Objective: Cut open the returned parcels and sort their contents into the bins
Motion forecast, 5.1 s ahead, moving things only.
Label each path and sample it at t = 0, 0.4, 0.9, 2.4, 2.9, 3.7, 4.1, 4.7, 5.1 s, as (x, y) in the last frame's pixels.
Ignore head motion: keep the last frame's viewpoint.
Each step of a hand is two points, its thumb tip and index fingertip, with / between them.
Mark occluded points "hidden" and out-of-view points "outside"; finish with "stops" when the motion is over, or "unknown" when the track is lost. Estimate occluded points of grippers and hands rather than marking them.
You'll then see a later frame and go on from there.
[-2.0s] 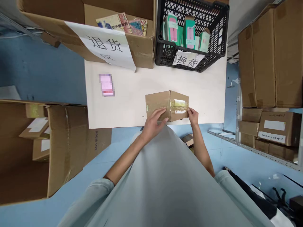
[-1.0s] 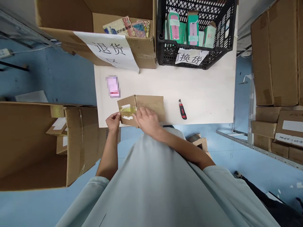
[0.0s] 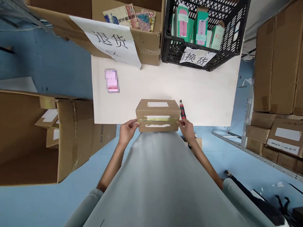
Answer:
small taped cardboard box: (158, 115) (158, 113) (157, 103) (154, 104) (152, 104) (158, 104) (166, 107) stops
red and black utility knife: (183, 110) (183, 110) hidden (144, 105) (144, 104) (178, 106) (191, 109) (193, 108) (196, 110)
left hand: (140, 122)/(139, 120) (140, 117)/(139, 116) (137, 104)/(136, 104) (139, 107)/(141, 102) (139, 107)/(141, 102) (140, 106)/(142, 102) (148, 107)/(150, 102) (171, 112)/(169, 101) (171, 112)/(168, 101)
right hand: (177, 121)/(179, 124) (177, 118)/(178, 120) (177, 103)/(177, 107) (146, 107)/(153, 105) (145, 106)/(152, 105) (184, 105)/(180, 105) (196, 110)/(192, 111) (197, 112)/(189, 107) (201, 114)/(193, 110)

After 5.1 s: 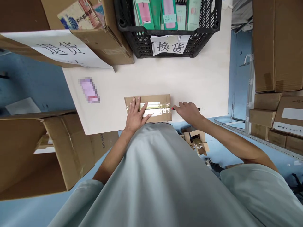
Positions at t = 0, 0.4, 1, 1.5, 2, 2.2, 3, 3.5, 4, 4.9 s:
small taped cardboard box: (148, 109) (146, 111) (133, 114) (127, 112) (126, 110) (128, 109) (126, 109) (128, 109) (127, 109) (124, 109)
red and black utility knife: (176, 108) (177, 111) (164, 113) (152, 104) (129, 117) (115, 122) (111, 124) (113, 136) (134, 117) (151, 110)
left hand: (152, 114)/(148, 103) (147, 117)/(144, 104) (121, 119)/(119, 105) (111, 123)/(110, 109) (110, 102)/(111, 95) (110, 102)/(113, 97) (111, 101)/(112, 98) (110, 101)/(112, 96) (109, 101)/(110, 94) (144, 109)/(147, 103)
right hand: (184, 111)/(176, 108) (179, 111)/(173, 109) (157, 112)/(163, 116) (144, 108)/(152, 111) (125, 122)/(131, 109) (109, 128)/(117, 114) (110, 134)/(117, 120) (113, 145)/(118, 132) (129, 121)/(136, 109) (151, 115)/(152, 104)

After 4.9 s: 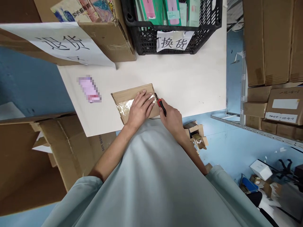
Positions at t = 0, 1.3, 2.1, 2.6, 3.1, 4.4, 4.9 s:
small taped cardboard box: (135, 104) (122, 110) (141, 108) (145, 110) (144, 110) (148, 109) (144, 108)
red and black utility knife: (161, 105) (167, 102) (169, 104) (151, 109) (134, 113) (178, 102) (176, 104)
left hand: (154, 104)/(156, 98) (128, 117)/(127, 103) (121, 118)/(123, 113) (130, 117)/(128, 108) (129, 116)/(129, 108) (130, 115)/(128, 108) (125, 116)/(122, 109)
right hand: (162, 109)/(161, 99) (165, 103)/(164, 105) (167, 105)/(167, 108) (153, 113)/(151, 108) (135, 116)/(139, 112) (186, 102)/(181, 101) (175, 104)/(172, 104)

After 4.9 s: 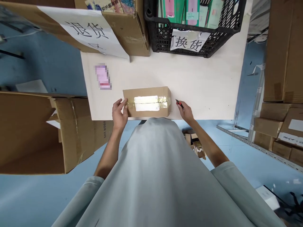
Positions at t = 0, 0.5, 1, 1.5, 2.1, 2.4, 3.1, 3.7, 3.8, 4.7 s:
small taped cardboard box: (147, 102) (140, 101) (140, 100) stops
red and black utility knife: (179, 104) (162, 110) (139, 110) (127, 108) (80, 111) (78, 108) (94, 125) (159, 111) (162, 109) (158, 100)
left hand: (127, 106)/(127, 99) (122, 106)/(117, 96) (125, 105)/(124, 92) (123, 93)/(125, 82) (130, 93)/(134, 86) (130, 92)/(134, 86) (129, 91)/(133, 85) (157, 103)/(163, 96) (161, 102)/(166, 96) (161, 104)/(165, 97)
right hand: (179, 104)/(176, 103) (166, 102)/(166, 107) (160, 103)/(161, 102) (152, 107)/(157, 103) (126, 113)/(135, 103) (125, 113)/(134, 104) (129, 131)/(135, 122) (170, 114)/(174, 105) (171, 112)/(173, 103) (163, 107)/(166, 95)

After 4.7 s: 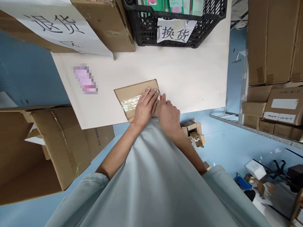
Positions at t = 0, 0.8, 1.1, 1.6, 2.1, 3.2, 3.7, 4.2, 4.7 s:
small taped cardboard box: (137, 100) (137, 102) (125, 106) (117, 108) (120, 101) (140, 101) (142, 104) (142, 91) (141, 102)
red and black utility knife: (161, 98) (145, 119) (171, 99) (161, 104) (141, 114) stops
left hand: (158, 101)/(160, 93) (152, 102)/(158, 93) (137, 111)/(139, 99) (103, 119)/(105, 107) (100, 112)/(93, 101) (126, 112)/(123, 113) (134, 120)/(119, 106) (132, 112)/(117, 100) (144, 114)/(144, 108)
right hand: (160, 104)/(161, 91) (168, 117)/(170, 108) (177, 100)/(181, 93) (161, 99)/(162, 96) (147, 103)/(149, 103) (159, 100)/(164, 105) (159, 90)/(159, 84) (156, 73)/(162, 72) (149, 104)/(149, 105)

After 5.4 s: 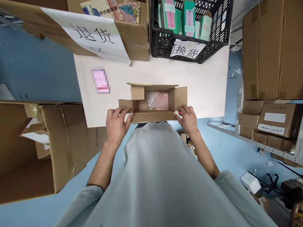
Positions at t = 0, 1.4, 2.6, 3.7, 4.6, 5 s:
small taped cardboard box: (153, 103) (151, 97) (150, 105) (152, 99) stops
flat pink packet with label: (158, 100) (158, 100) (161, 101) (165, 103) (171, 102) (164, 93)
left hand: (132, 114)/(132, 109) (139, 111)/(137, 111) (160, 103)/(156, 100) (161, 104)/(148, 107) (163, 103)/(163, 104) (159, 103)/(159, 101)
right hand: (175, 113)/(176, 107) (174, 84)/(168, 87) (171, 87)/(167, 89) (177, 98)/(173, 100) (185, 98)/(181, 98) (171, 101)/(169, 95)

